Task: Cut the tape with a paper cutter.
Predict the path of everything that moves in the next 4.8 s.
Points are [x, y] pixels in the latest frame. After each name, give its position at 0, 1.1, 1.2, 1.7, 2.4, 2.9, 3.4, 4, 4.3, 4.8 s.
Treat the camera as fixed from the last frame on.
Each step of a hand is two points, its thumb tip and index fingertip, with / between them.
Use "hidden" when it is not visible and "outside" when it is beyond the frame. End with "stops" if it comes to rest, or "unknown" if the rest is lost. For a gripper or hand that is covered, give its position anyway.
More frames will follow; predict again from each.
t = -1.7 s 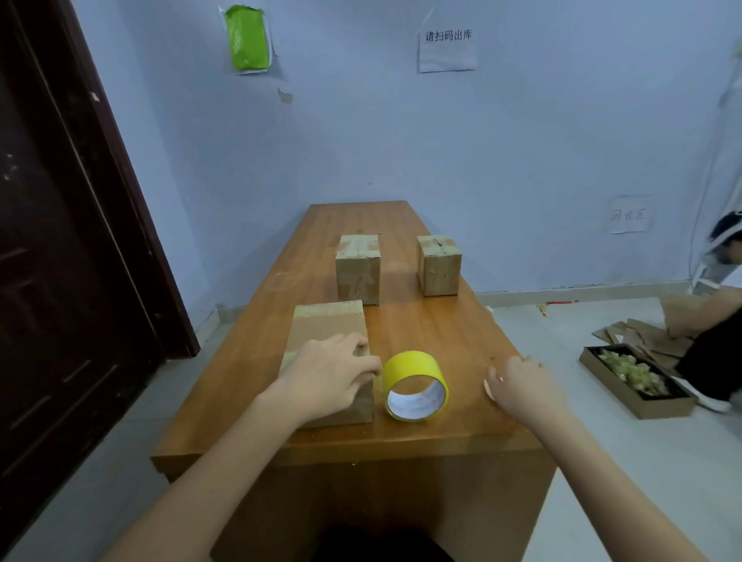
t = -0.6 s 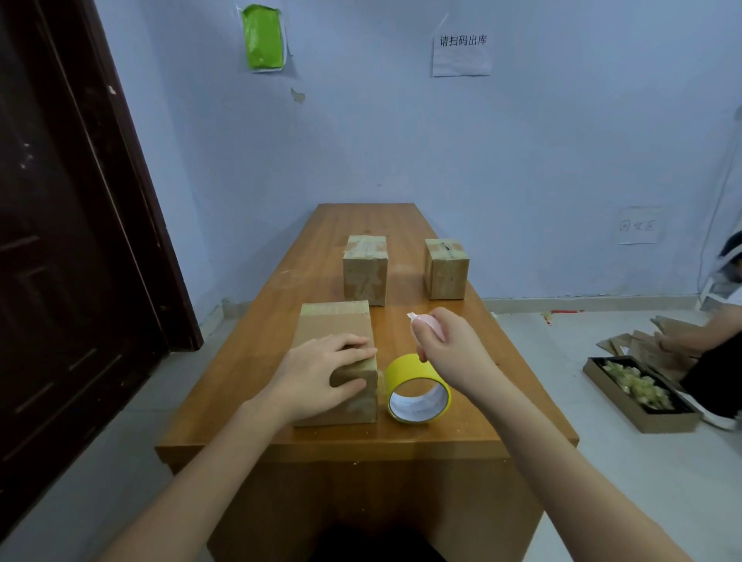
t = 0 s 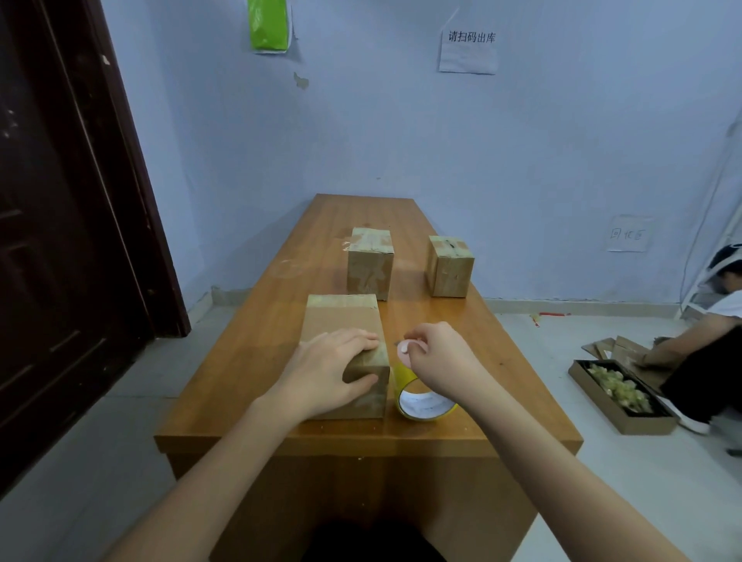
yellow tape roll: [424, 393] [424, 393] [424, 393] [424, 393] [424, 393] [424, 393] [427, 389] [428, 400] [431, 406] [479, 396]
small round pink paper cutter: [406, 352] [400, 375] [402, 382] [431, 369] [488, 367] [484, 390] hidden hidden hidden [501, 389]
left hand: [378, 373]/[380, 336] [377, 372]/[380, 335] [378, 373]/[381, 336] [378, 373]/[379, 336] [378, 373]/[379, 337] [377, 373]/[377, 340] [379, 373]/[380, 340] [378, 371]/[378, 340] [378, 373]/[380, 340] [383, 376]/[398, 340]
right hand: [413, 335]/[403, 336] [400, 358]/[399, 362] [404, 368]/[404, 387] [433, 348]/[427, 354] [487, 361]/[491, 355] [493, 369]/[497, 360] [387, 359]/[403, 374] [398, 356]/[400, 365] [404, 358]/[404, 368] [455, 347]/[454, 357]

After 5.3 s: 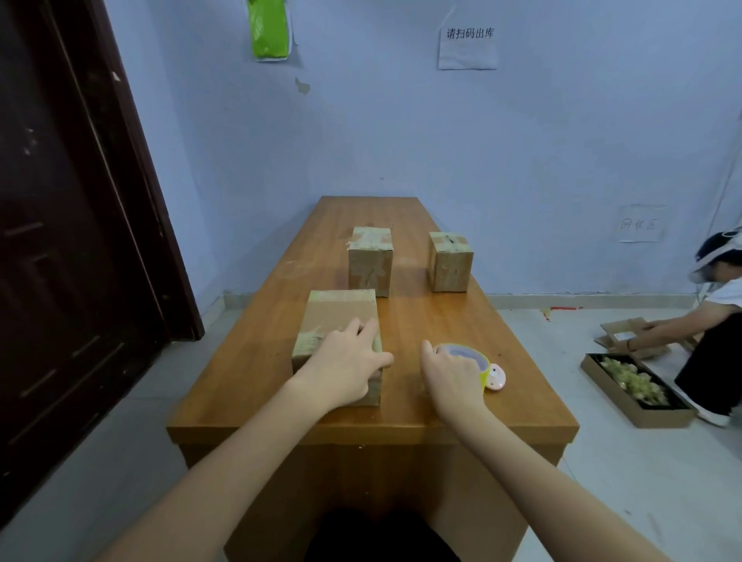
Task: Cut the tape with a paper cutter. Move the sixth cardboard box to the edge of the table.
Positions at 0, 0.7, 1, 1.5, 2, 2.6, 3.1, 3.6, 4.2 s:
large taped cardboard box: [340, 346] [341, 349] [341, 348] [343, 348] [345, 349] [344, 346] [312, 343] [313, 344] [289, 296]
left hand: [379, 359]/[385, 354] [349, 332]/[359, 306] [338, 348]/[340, 324] [338, 347]/[339, 325] [339, 351]/[341, 321] [324, 321]/[315, 334] [342, 319]/[296, 318] [273, 305]/[256, 314] [269, 266]/[264, 280]
right hand: [444, 367]/[431, 358] [378, 348]/[387, 317] [387, 363]/[393, 343] [365, 370]/[375, 346] [362, 391]/[382, 346] [373, 331]/[384, 317] [352, 327]/[339, 335] [346, 301]/[365, 301] [300, 265]/[326, 263]

